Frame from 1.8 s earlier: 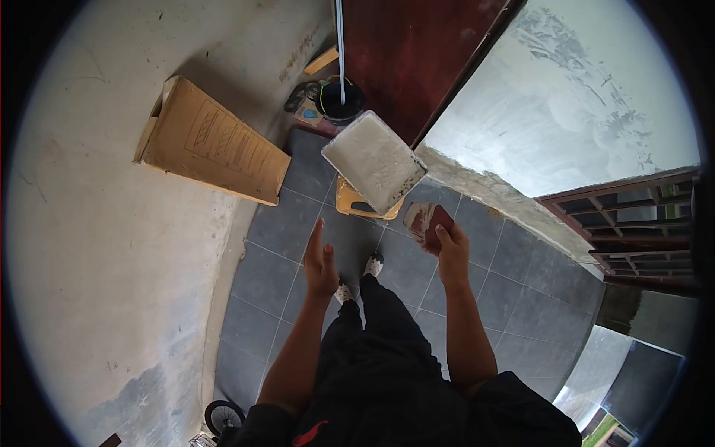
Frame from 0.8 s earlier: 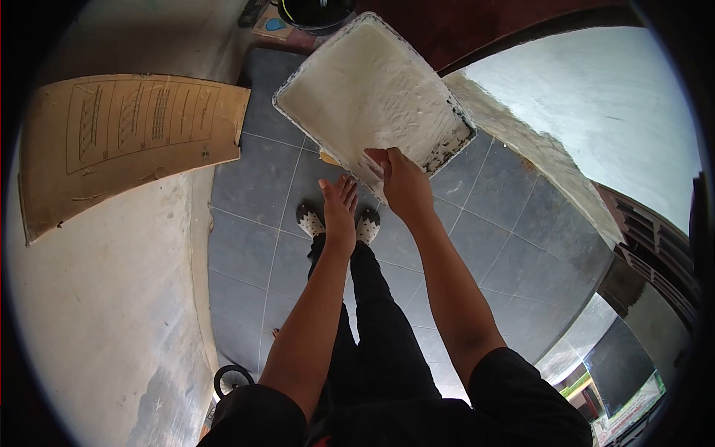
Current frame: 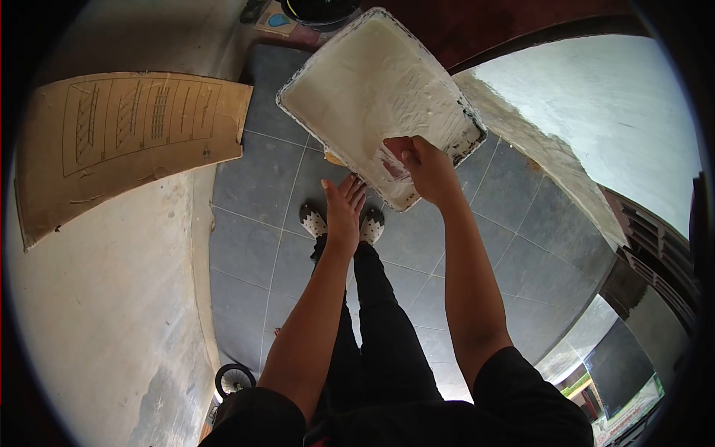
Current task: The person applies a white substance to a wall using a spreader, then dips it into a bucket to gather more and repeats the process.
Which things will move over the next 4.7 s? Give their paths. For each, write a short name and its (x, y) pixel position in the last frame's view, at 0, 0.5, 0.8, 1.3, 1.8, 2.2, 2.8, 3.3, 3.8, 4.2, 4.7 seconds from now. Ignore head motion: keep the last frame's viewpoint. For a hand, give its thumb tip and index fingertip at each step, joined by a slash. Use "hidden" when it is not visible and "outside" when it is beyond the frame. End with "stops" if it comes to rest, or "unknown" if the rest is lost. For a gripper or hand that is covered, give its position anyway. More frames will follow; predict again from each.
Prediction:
red plastic spreader: (397, 156) (432, 162) (384, 166) (374, 190) (399, 213) (372, 215) (396, 182) (383, 163) (404, 163) (437, 208) (627, 361)
right hand: (405, 154)/(409, 148) (440, 154)/(443, 154) (393, 171)/(393, 159) (371, 213)/(370, 193) (397, 223)/(402, 215) (372, 228)/(372, 225) (411, 187)/(413, 180) (393, 149)/(394, 148) (416, 164)/(410, 157) (455, 231)/(452, 195) (649, 357)/(653, 332)

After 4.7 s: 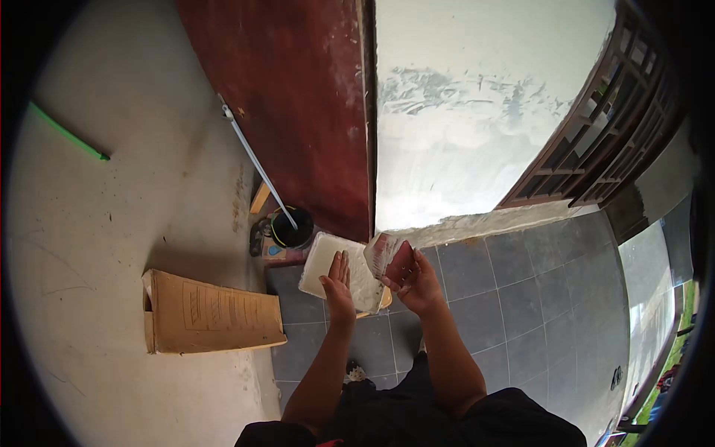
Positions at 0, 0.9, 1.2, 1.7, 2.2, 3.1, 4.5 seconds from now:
red plastic spreader: (390, 260) outside hidden hidden hidden hidden hidden
left hand: (317, 276)/(339, 251) (553, 4)/outside (532, 1)/outside outside outside outside outside
right hand: (418, 249)/(398, 247) (603, 11)/outside unknown

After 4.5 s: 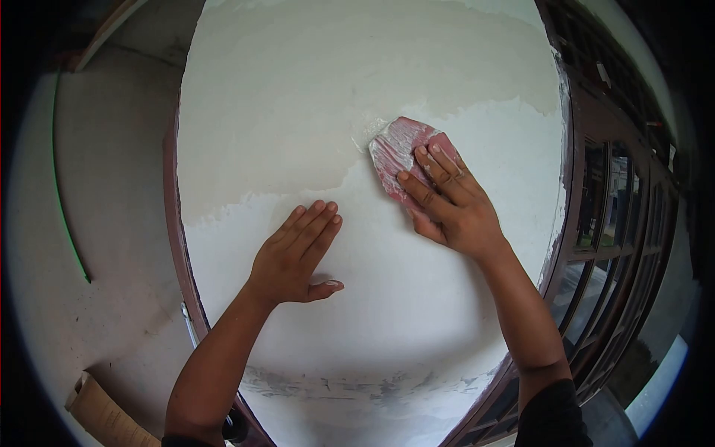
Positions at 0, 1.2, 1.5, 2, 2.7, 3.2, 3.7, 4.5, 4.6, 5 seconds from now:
red plastic spreader: (409, 160) (371, 139) (400, 171) (383, 149) (389, 184) (388, 187) (384, 183) (394, 162) (390, 173) (383, 167)
right hand: (410, 202)/(400, 175) (382, 186)/(370, 159) (404, 214)/(392, 189) (372, 202)/(367, 168) (376, 222)/(373, 191) (374, 229)/(374, 198) (370, 227)/(372, 193) (427, 154)/(418, 161) (418, 165)/(416, 175) (413, 165)/(413, 173)

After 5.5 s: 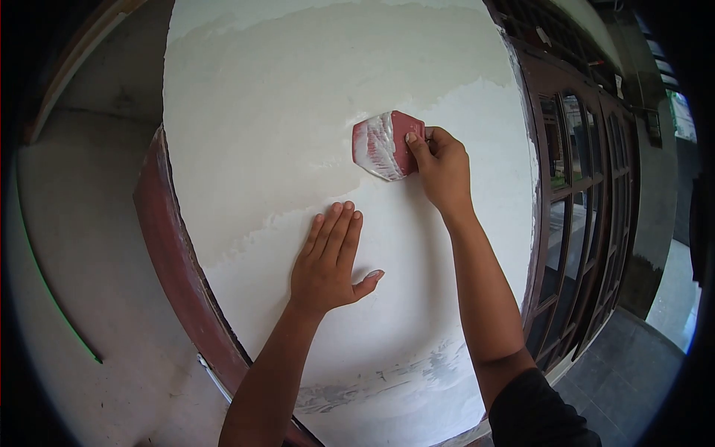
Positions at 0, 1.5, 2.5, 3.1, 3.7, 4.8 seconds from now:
red plastic spreader: (389, 145) (405, 147) (408, 150) (436, 138) (429, 135) (426, 144)
left hand: (375, 268)/(357, 214) (382, 278)/(364, 227) stops
right hand: (416, 137)/(417, 144) (424, 132)/(423, 139) (430, 135)/(428, 145) (456, 123)/(450, 132) (448, 122)/(442, 132) (446, 131)/(439, 139)

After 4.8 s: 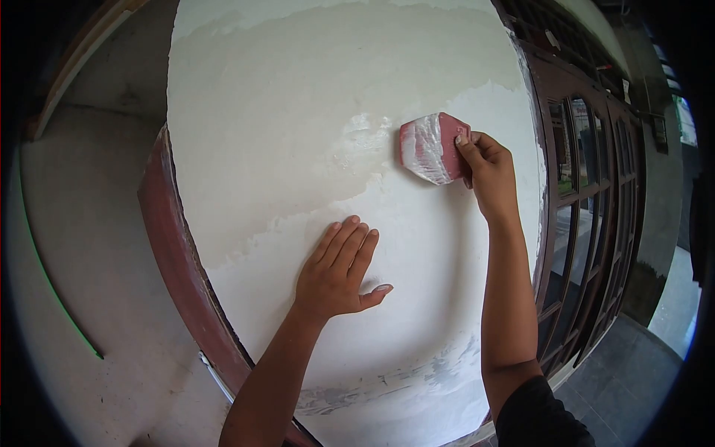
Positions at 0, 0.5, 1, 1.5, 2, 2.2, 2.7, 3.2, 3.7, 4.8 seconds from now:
red plastic spreader: (435, 149) (438, 159) (419, 377) outside outside outside outside outside outside outside
left hand: (390, 281)/(371, 234) (386, 280)/(371, 232) (366, 437)/(323, 401) outside unknown
right hand: (455, 136)/(448, 144) (463, 146)/(457, 155) (434, 385)/(431, 369) outside outside outside outside outside outside outside

